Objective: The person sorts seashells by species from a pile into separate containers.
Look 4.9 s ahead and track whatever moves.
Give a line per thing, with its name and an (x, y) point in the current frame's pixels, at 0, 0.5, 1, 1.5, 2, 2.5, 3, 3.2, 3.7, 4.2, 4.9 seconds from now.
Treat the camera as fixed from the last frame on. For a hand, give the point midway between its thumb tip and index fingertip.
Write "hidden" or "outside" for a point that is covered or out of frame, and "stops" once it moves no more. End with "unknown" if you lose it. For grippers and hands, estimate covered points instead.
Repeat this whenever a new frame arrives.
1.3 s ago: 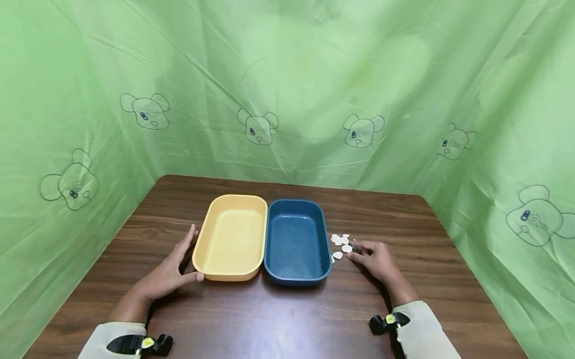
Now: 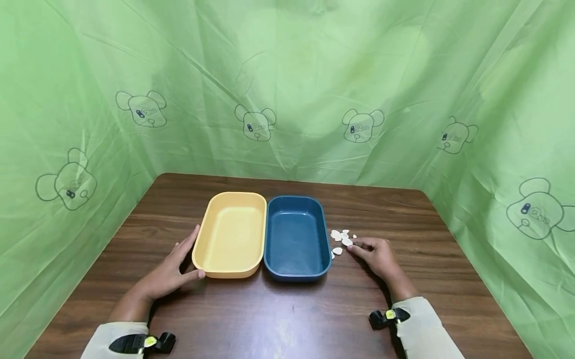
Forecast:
white seashell: (347, 242) (349, 238) (346, 231) (335, 223) (329, 217) (320, 218) (313, 229) (315, 234) stops
right hand: (349, 247) (352, 242) (349, 237) (335, 227) (330, 221) (321, 222) (318, 216) (321, 214) (329, 213) (335, 214) (344, 221)

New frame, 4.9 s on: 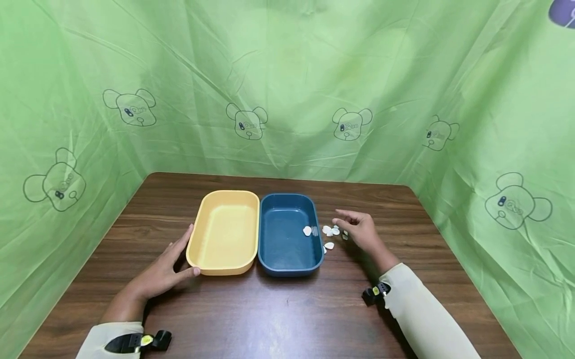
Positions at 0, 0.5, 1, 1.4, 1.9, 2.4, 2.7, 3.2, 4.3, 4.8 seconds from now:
right hand: (335, 217) (337, 223) (336, 233) (335, 235) stops

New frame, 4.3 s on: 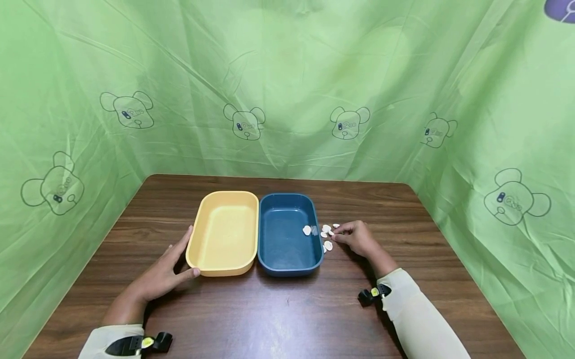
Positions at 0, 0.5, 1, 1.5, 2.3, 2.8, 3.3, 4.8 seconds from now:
small white seashell: (332, 234) (332, 233) (335, 231) (333, 228) (320, 223) (313, 225) (306, 270) (306, 270)
right hand: (333, 238) (334, 238) (337, 237) (336, 234) (320, 228) (313, 229) (310, 229) (331, 238)

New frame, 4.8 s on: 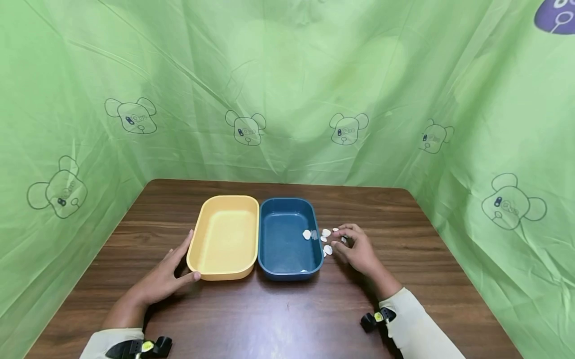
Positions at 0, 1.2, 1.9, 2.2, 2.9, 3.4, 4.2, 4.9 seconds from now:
white seashell: (328, 249) (328, 249) (328, 249) (328, 250) (329, 245) (330, 241) (330, 231) (315, 223)
right hand: (331, 242) (327, 253) (327, 254) (327, 254) (328, 249) (330, 244) (328, 234) (312, 225)

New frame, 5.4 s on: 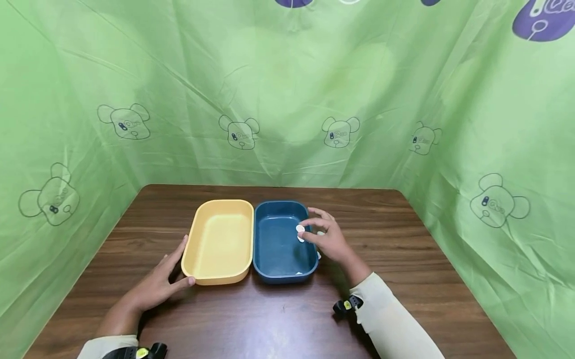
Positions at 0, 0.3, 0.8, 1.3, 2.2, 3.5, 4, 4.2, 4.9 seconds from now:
white seashell: (300, 228) (299, 228) (299, 230) (298, 236) (298, 245) stops
right hand: (298, 230) (297, 231) (296, 232) (297, 231) (309, 225) (324, 227) (324, 231) stops

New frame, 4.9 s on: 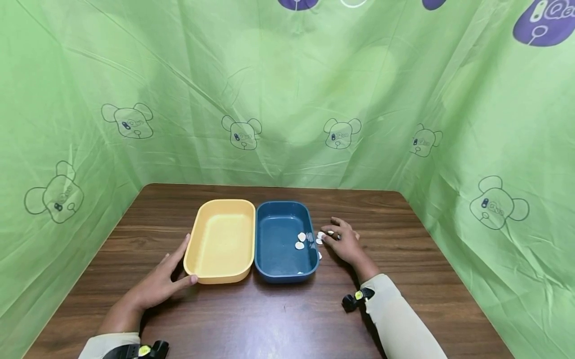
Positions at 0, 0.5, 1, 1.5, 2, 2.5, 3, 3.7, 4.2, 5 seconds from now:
white seashell: (322, 234) (322, 234) (321, 235) (322, 235) (323, 235) (326, 234) (327, 230) (330, 225) (326, 223) (317, 223)

